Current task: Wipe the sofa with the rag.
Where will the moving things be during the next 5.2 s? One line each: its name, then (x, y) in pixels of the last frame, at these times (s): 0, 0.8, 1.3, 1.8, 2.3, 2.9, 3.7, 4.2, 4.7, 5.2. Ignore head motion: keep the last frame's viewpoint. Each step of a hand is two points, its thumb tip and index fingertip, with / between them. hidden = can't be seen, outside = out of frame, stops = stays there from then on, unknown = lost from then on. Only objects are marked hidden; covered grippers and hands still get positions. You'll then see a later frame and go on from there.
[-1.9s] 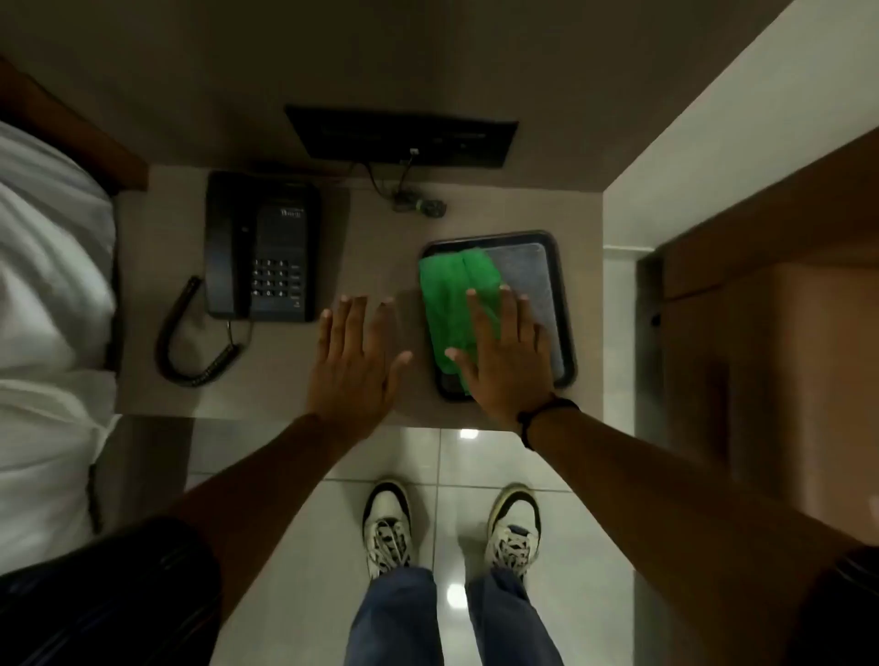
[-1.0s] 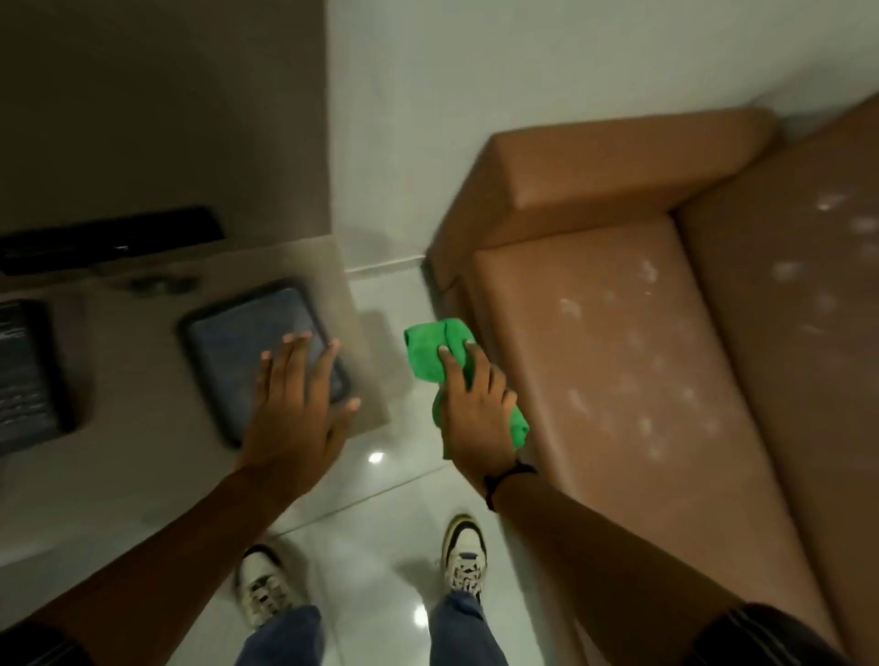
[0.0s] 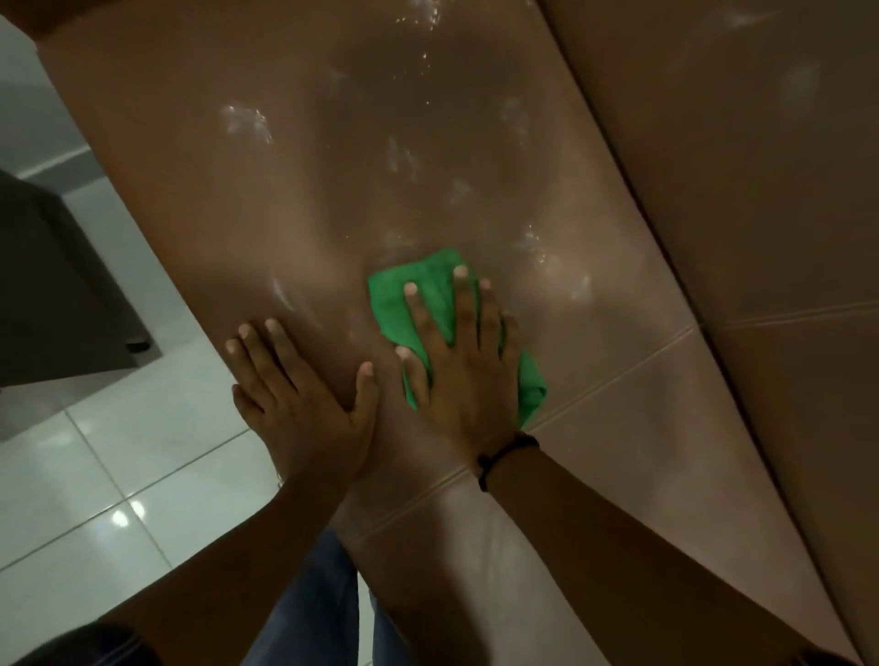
green rag: (450, 341) (398, 334) (357, 340) (441, 295) (447, 281) (524, 339) (488, 288) (470, 242) (458, 199) (415, 149)
left hand: (357, 365)/(261, 330) (340, 360)/(265, 333) (330, 363)/(264, 339) (354, 358)/(288, 312) (362, 313)/(310, 255) (378, 308)/(338, 247) (374, 305)/(336, 246) (378, 309)/(338, 249) (379, 273)/(353, 204) (375, 279)/(352, 212)
right hand: (409, 353)/(424, 293) (346, 354)/(338, 297) (315, 372)/(300, 310) (398, 294)/(408, 239) (404, 277)/(418, 224) (490, 350)/(495, 297) (455, 302)/(457, 247) (440, 242)/(461, 191) (422, 190)/(450, 145) (369, 153)/(378, 101)

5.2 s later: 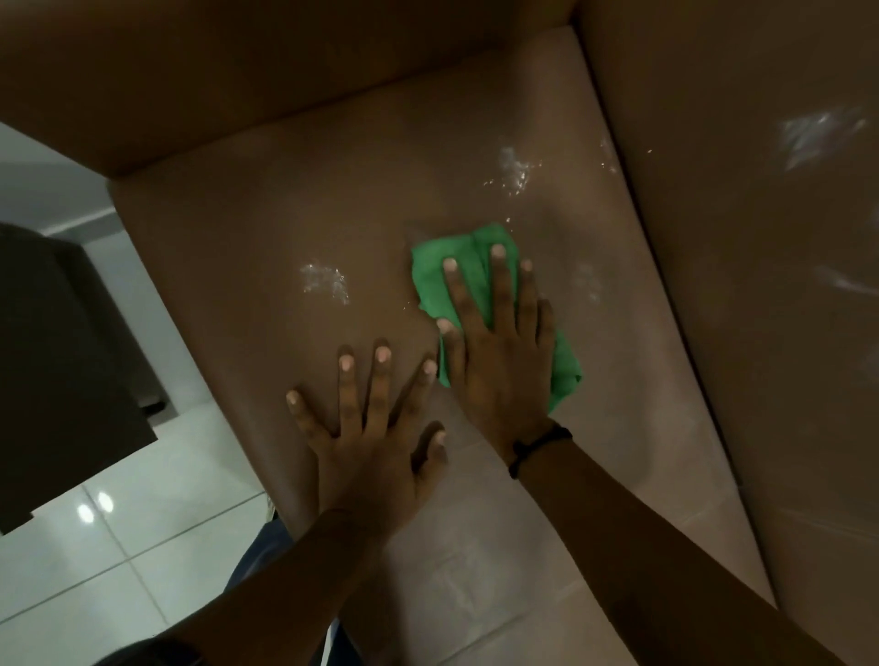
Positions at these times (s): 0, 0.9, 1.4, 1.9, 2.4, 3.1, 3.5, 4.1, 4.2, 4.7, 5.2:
green rag: (490, 319) (555, 318) (579, 315) (605, 291) (600, 202) (584, 176) (548, 187) (532, 171) (501, 208) (586, 165) (599, 225)
left hand: (432, 428)/(416, 364) (428, 428)/(420, 368) (485, 397)/(494, 330) (481, 398)/(494, 329) (482, 403)/(498, 334) (482, 409)/(497, 337) (481, 410)/(498, 338) (480, 403)/(494, 334) (482, 406)/(497, 335) stops
right hand: (443, 317)/(457, 263) (512, 319)/(526, 267) (553, 323)/(567, 273) (571, 288)/(585, 238) (562, 181)/(578, 126) (550, 183)/(552, 129) (514, 197)/(514, 140) (481, 165)/(494, 111) (472, 225)/(468, 170) (556, 155)/(571, 99) (544, 207)/(563, 157)

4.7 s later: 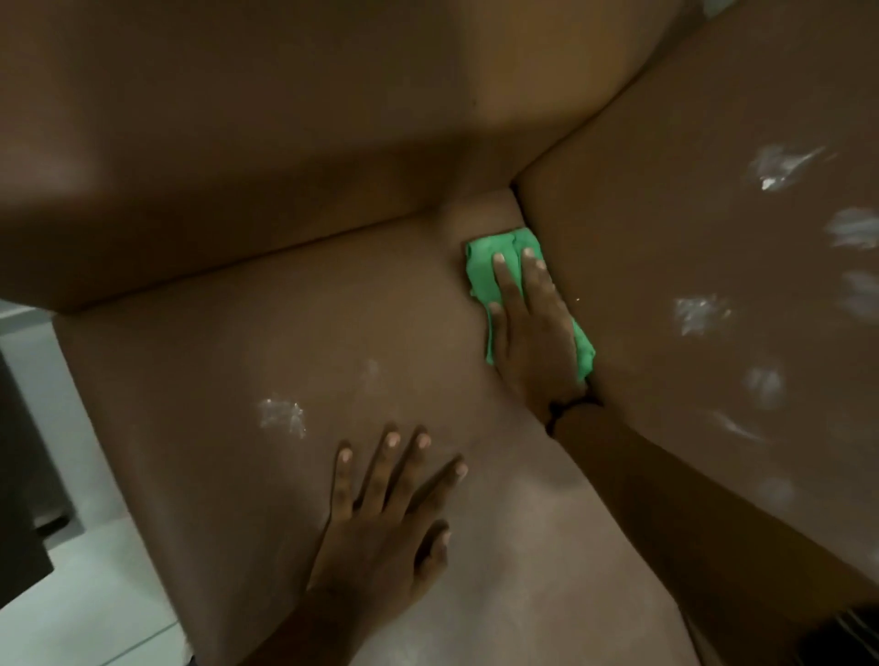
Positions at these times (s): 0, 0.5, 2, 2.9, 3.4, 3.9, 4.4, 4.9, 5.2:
green rag: (525, 308) (538, 361) (333, 388) (354, 546) (411, 566) (471, 503) (503, 444) (532, 459) (563, 435)
left hand: (438, 531)/(452, 457) (437, 527)/(453, 456) (225, 390)/(204, 320) (230, 406)/(218, 340) (284, 489)/(289, 427) (298, 518)/(295, 453) (391, 476)/(371, 408) (447, 417)/(437, 352) (507, 387)/(500, 326)
right hand: (499, 298)/(510, 254) (491, 343)/(505, 299) (270, 410)/(262, 352) (304, 567)/(285, 512) (359, 567)/(357, 508) (408, 492)/(424, 439) (459, 441)/(472, 390) (503, 456)/(505, 411) (534, 432)/(531, 396)

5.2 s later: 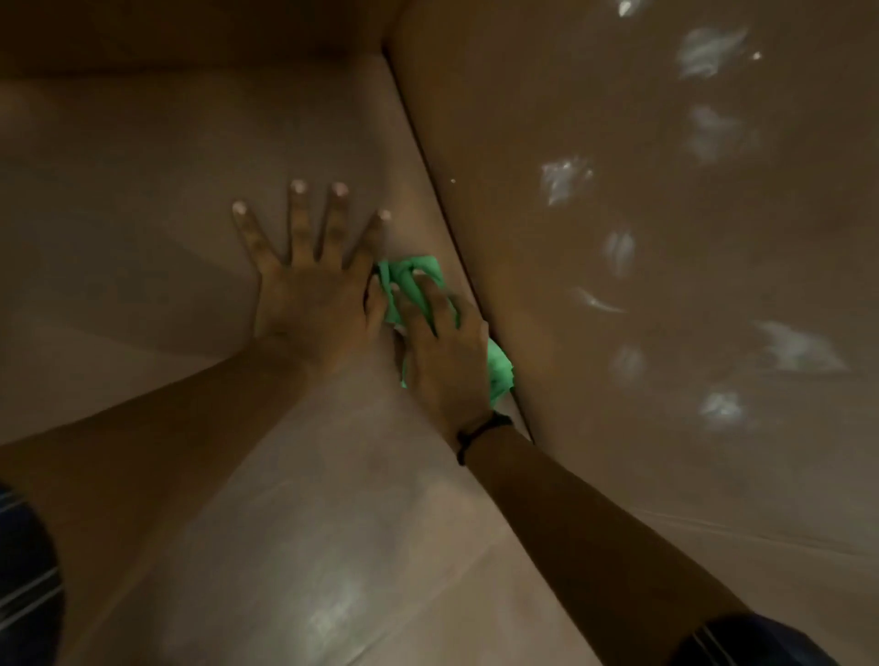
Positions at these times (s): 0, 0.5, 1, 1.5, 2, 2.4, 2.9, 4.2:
green rag: (441, 332) (586, 373) (587, 376) (679, 441) (761, 297) (715, 236) (531, 154) (645, 198)
left hand: (377, 279)/(371, 214) (454, 333)/(454, 270) (449, 341)/(449, 278) (451, 341)/(452, 275) (448, 335)/(450, 272) (441, 332)/(444, 270) (434, 336)/(437, 270) (433, 335)/(437, 273)
right hand: (410, 330)/(408, 294) (553, 384)/(532, 335) (565, 395)/(537, 344) (674, 444)/(627, 389) (715, 321)/(682, 247) (678, 270)/(620, 203) (519, 213)/(465, 171) (598, 243)/(555, 187)

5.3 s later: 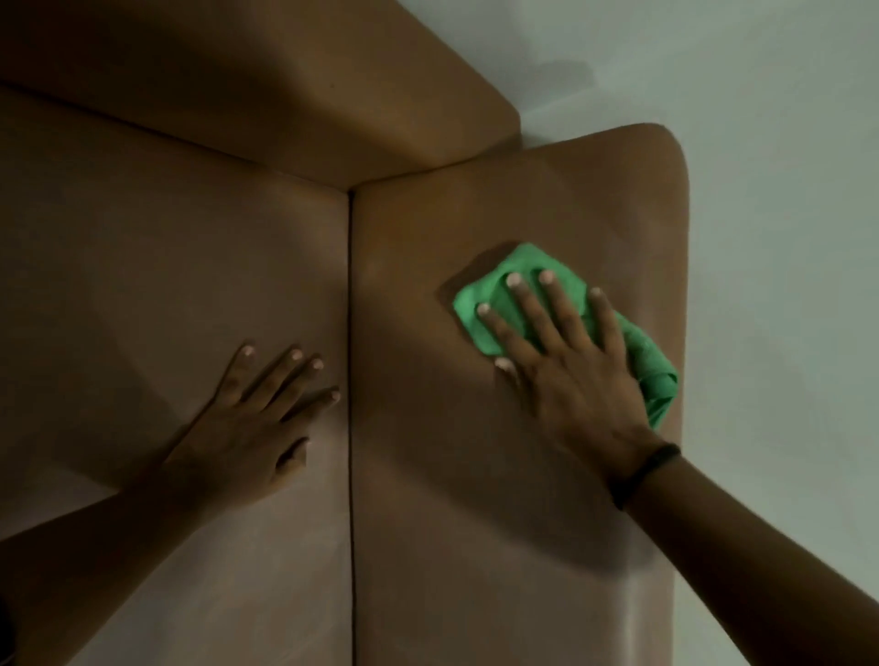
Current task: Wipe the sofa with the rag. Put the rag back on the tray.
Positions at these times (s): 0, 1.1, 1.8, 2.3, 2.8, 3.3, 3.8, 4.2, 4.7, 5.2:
green rag: (564, 331) (576, 238) (451, 319) (539, 241) (343, 271) (320, 304) (317, 395) (311, 471) outside hidden
left hand: (298, 438)/(326, 383) (299, 445)/(330, 387) (300, 447)/(331, 389) (298, 445)/(330, 388) (300, 445)/(317, 396) (162, 405)/(221, 339) (156, 402)/(213, 332) (156, 399)/(211, 332) outside unknown
right hand: (495, 342)/(485, 287) (509, 242)/(520, 184) (421, 322)/(395, 287) (474, 252)/(480, 197) (312, 251)/(320, 230) (282, 277)/(306, 263) (279, 375)/(316, 337) (284, 448)/(314, 411) outside unknown

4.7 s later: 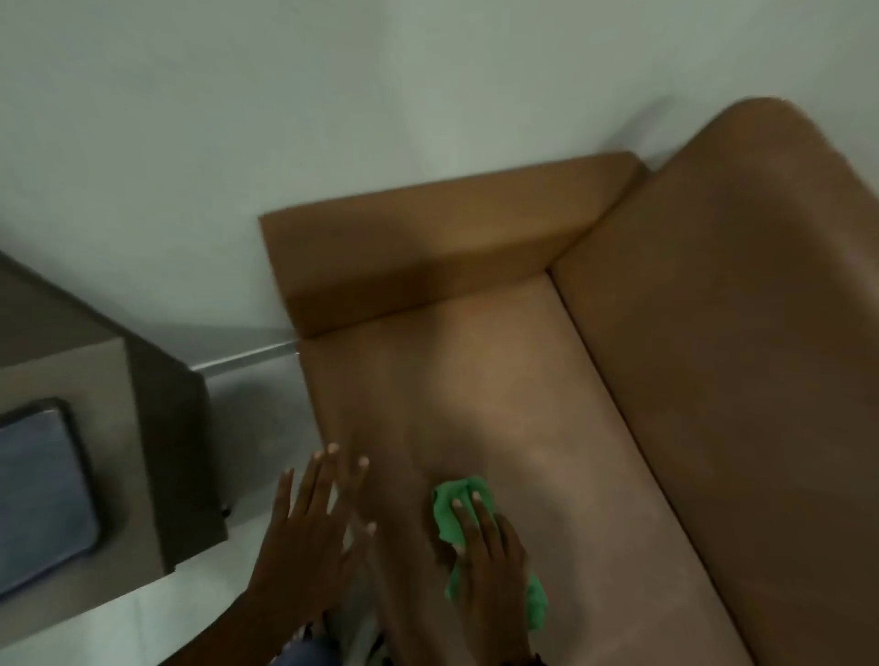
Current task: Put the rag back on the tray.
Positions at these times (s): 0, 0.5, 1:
green rag: (483, 549) (66, 527) outside
left hand: (368, 522)/(351, 463) outside outside
right hand: (454, 523)/(450, 521) (10, 549)/(10, 492) outside

